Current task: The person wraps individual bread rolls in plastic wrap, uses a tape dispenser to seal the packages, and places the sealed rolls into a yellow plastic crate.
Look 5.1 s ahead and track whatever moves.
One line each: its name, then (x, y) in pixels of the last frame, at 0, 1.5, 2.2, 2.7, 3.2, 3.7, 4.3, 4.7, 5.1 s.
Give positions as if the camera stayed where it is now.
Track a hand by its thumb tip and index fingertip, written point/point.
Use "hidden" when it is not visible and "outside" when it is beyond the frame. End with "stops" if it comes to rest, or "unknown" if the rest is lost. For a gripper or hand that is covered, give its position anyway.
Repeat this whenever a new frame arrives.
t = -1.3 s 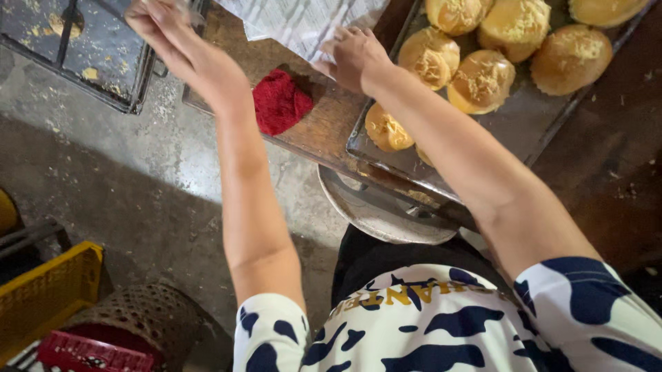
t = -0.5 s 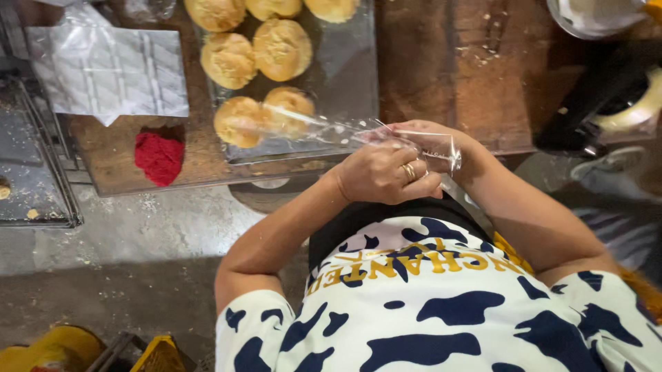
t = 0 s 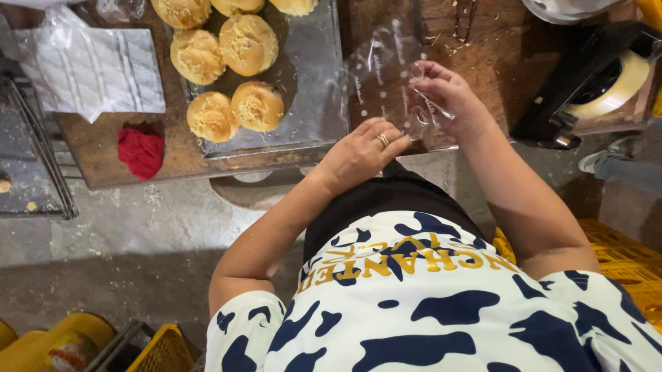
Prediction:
cheese-topped bread roll: (295, 5) (295, 5) (306, 7) (345, 20) (384, 88) (385, 87) (385, 87) (379, 85) (389, 85)
clear printed plastic wrapper: (391, 83) (388, 75) (392, 92) (393, 92) (386, 82) (387, 75) (383, 81) (378, 77) (384, 76)
left hand: (389, 156)/(404, 143) (401, 160)/(414, 150) (410, 159)/(419, 147) (406, 160)/(415, 147) (389, 152)/(390, 141) (388, 100)/(387, 87) (362, 78)/(356, 77) (390, 111)/(391, 77) (385, 95)/(386, 67)
right hand: (419, 86)/(416, 69) (421, 30)/(430, 8) outside (380, 15)/(378, 11) (400, 121)/(392, 114) (402, 110)/(401, 96) (405, 79)/(412, 78) (402, 75)/(408, 72) (395, 48)/(399, 32)

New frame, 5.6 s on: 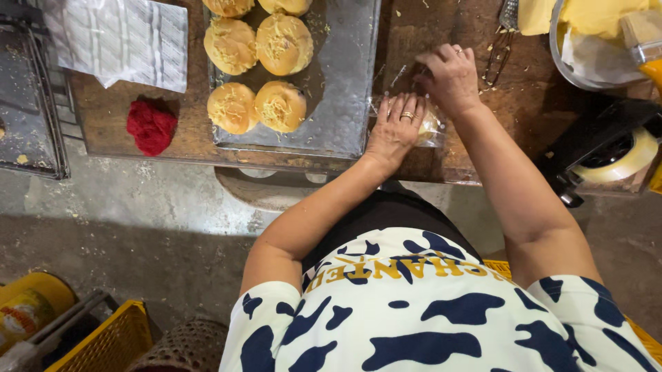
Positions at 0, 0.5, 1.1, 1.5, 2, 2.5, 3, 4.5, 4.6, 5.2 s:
cheese-topped bread roll: (421, 119) (420, 120) (418, 121) (420, 125) (421, 133) (431, 139) (437, 147) (435, 145) (436, 146) (440, 150)
clear printed plastic wrapper: (416, 106) (413, 105) (416, 117) (418, 122) (419, 133) (432, 136) (431, 144) (434, 140) (434, 141) (436, 146)
left hand: (414, 124)/(420, 97) (411, 124)/(421, 98) (408, 129)/(428, 104) (408, 127)/(430, 106) (410, 131)/(429, 109) (419, 162)/(428, 137) (411, 166)/(426, 149) (413, 166)/(422, 161) (414, 166)/(423, 160) (429, 138)/(423, 121)
right hand: (418, 77)/(423, 64) (423, 74)/(428, 68) (422, 87)/(420, 84) (425, 93)/(429, 94) (424, 138)/(431, 119) (436, 165)/(448, 146) (581, 205)/(577, 202) (431, 146)/(446, 156) (431, 150)/(447, 161) (446, 164)/(440, 163)

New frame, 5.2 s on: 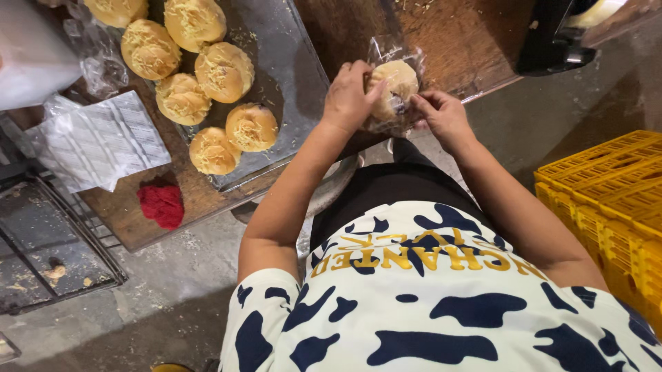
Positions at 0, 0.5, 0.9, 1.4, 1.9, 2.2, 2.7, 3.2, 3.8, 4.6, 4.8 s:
cheese-topped bread roll: (393, 88) (392, 72) (389, 76) (385, 80) (384, 86) (380, 88) (395, 85) (399, 92) (398, 93) (407, 89) (404, 87)
clear printed plastic wrapper: (394, 86) (393, 69) (389, 72) (386, 82) (384, 90) (383, 94) (395, 87) (401, 93) (400, 93) (409, 90) (406, 88)
left hand: (381, 83)/(368, 71) (379, 96)/(381, 64) (371, 101)/(390, 76) (380, 97)/(385, 85) (383, 87)/(378, 58) (380, 83)/(379, 78) (388, 108)/(390, 95) (392, 113)/(392, 105) (391, 113)/(393, 106) (400, 117)/(400, 111) (398, 103)/(394, 97)
right hand: (415, 97)/(411, 99) (410, 94)/(416, 63) (399, 108)/(397, 72) (396, 94)/(397, 85) (391, 86)/(393, 57) (389, 92)/(387, 77) (399, 106)/(395, 97) (547, 58)/(559, 49) (554, 76)/(547, 76) (410, 101)/(424, 110) (408, 95)/(426, 99)

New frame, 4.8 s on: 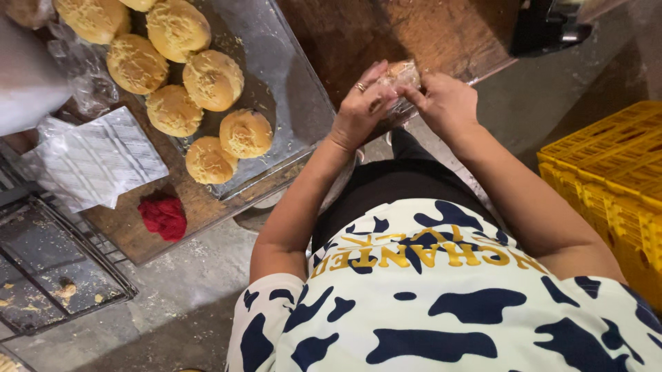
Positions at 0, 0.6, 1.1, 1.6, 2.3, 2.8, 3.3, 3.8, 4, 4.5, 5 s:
cheese-topped bread roll: (398, 82) (383, 71) (385, 78) (393, 73) (393, 61) (394, 61) (395, 61) (390, 63) (390, 63) (386, 63) (382, 67)
clear printed plastic wrapper: (400, 83) (384, 73) (385, 80) (393, 73) (394, 59) (395, 58) (397, 58) (394, 62) (392, 61) (388, 61) (385, 68)
left hand: (394, 99)/(389, 94) (380, 72)/(370, 56) (401, 98)/(381, 33) (386, 99)/(379, 54) (382, 87)/(360, 61) (382, 78)/(378, 58) (387, 88)/(379, 57) (386, 90)/(392, 65) (387, 88)/(389, 69) (391, 76)/(382, 53) (388, 67)/(380, 54)
right hand: (403, 89)/(423, 92) (396, 74)/(414, 53) (380, 94)/(377, 56) (404, 62)/(407, 43) (430, 64)/(426, 51) (403, 87)/(409, 49) (433, 67)/(435, 41) (404, 93)/(400, 58) (401, 87)/(394, 63) (398, 68)/(400, 62) (392, 67)/(394, 56)

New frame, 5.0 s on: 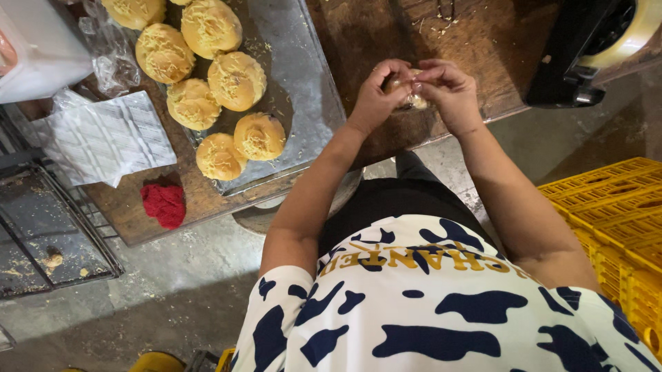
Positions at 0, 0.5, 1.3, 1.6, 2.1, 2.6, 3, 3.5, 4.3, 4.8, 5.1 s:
cheese-topped bread roll: (407, 88) (417, 91) (407, 91) (416, 90) (418, 96) (422, 91) (419, 92) (419, 96) (442, 107) (448, 115) (452, 118)
clear printed plastic wrapper: (409, 90) (417, 92) (410, 94) (416, 91) (418, 95) (422, 91) (419, 92) (419, 96) (442, 107) (448, 115) (452, 118)
left hand: (411, 89)/(406, 76) (410, 93)/(407, 83) (412, 96)/(407, 86) (408, 93)/(406, 86) (411, 114)/(415, 93) (411, 110)/(418, 91) (412, 114)/(419, 88) (414, 112)/(415, 88) (436, 127)/(436, 97) (444, 142)/(443, 108) (441, 153)/(449, 117)
right hand: (416, 90)/(420, 80) (414, 103)/(419, 85) (419, 94)/(421, 85) (414, 102)/(417, 88) (420, 99)/(422, 90) (423, 104)/(425, 94) (426, 103)/(427, 94) (597, 78)/(598, 79) (509, 113)/(502, 114) (453, 115)/(461, 98) (462, 112)/(472, 56)

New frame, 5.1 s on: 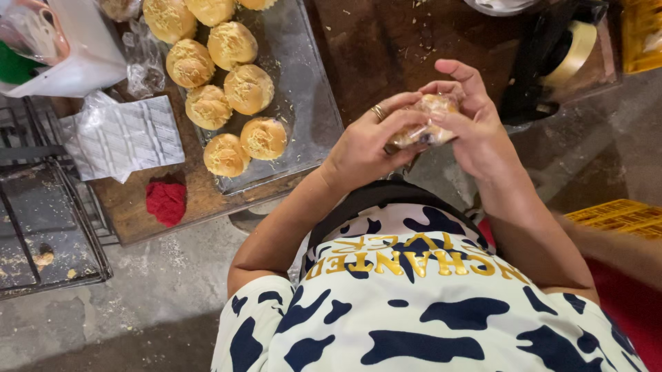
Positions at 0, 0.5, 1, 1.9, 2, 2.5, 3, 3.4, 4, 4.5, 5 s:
cheese-topped bread roll: (426, 121) (424, 132) (572, 81) outside outside hidden hidden hidden hidden hidden hidden
clear printed plastic wrapper: (426, 121) (427, 134) (572, 81) outside outside hidden hidden hidden hidden hidden hidden
clear printed plastic wrapper: hidden hidden hidden hidden hidden hidden hidden hidden (198, 142) (182, 130) (192, 127)
left hand: (417, 152)/(423, 117) (412, 163)/(431, 145) (404, 144)/(418, 121) (343, 200)/(348, 176) (344, 202)/(349, 178) (381, 184)/(390, 157) (317, 165)/(308, 164) (203, 133)/(194, 138) (210, 132)/(201, 142) (204, 134)/(192, 140) (198, 137)/(187, 140)
right hand: (435, 116)/(445, 68) (440, 98)/(436, 78) (610, 87)/(606, 61) outside outside outside outside outside (331, 99)/(322, 95) (134, 320)/(47, 338) outside

